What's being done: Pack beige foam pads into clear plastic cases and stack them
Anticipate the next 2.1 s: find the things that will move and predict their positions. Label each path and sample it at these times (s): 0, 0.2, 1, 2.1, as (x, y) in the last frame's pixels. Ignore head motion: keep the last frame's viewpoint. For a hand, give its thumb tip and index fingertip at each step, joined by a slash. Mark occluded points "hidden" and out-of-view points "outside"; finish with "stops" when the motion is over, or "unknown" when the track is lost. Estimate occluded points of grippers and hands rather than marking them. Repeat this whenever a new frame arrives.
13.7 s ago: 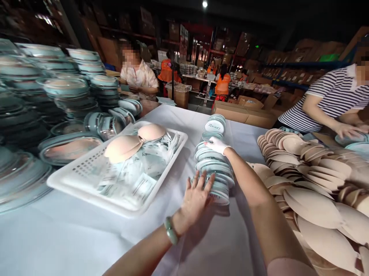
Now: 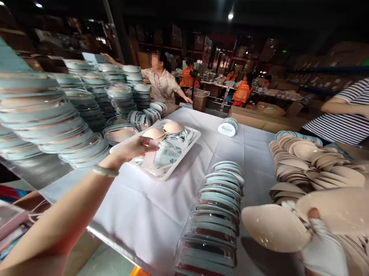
beige foam pad pair: hidden hidden (258, 242) (207, 265)
white printed packet: (152, 156) (212, 198) hidden hidden
small bunch of clear plastic cases: (208, 253) (208, 253) (206, 264) (199, 260)
left hand: (163, 149)/(155, 152) (208, 185)/(204, 183) outside/(198, 227) outside/(198, 241)

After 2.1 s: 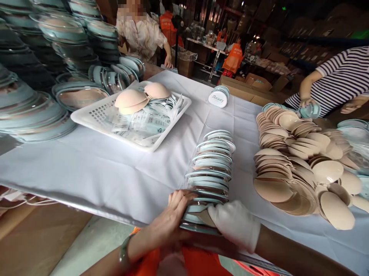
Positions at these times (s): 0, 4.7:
small bunch of clear plastic cases: (199, 215) (204, 208)
right hand: (219, 217)/(217, 218) (218, 149)/(215, 149)

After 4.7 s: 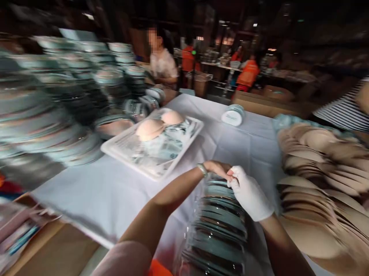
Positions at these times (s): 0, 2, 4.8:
row of clear plastic cases with teal rims: (217, 219) (224, 240) (234, 212)
small bunch of clear plastic cases: (212, 261) outside outside
right hand: (230, 183)/(227, 181) (219, 204)/(223, 209) outside

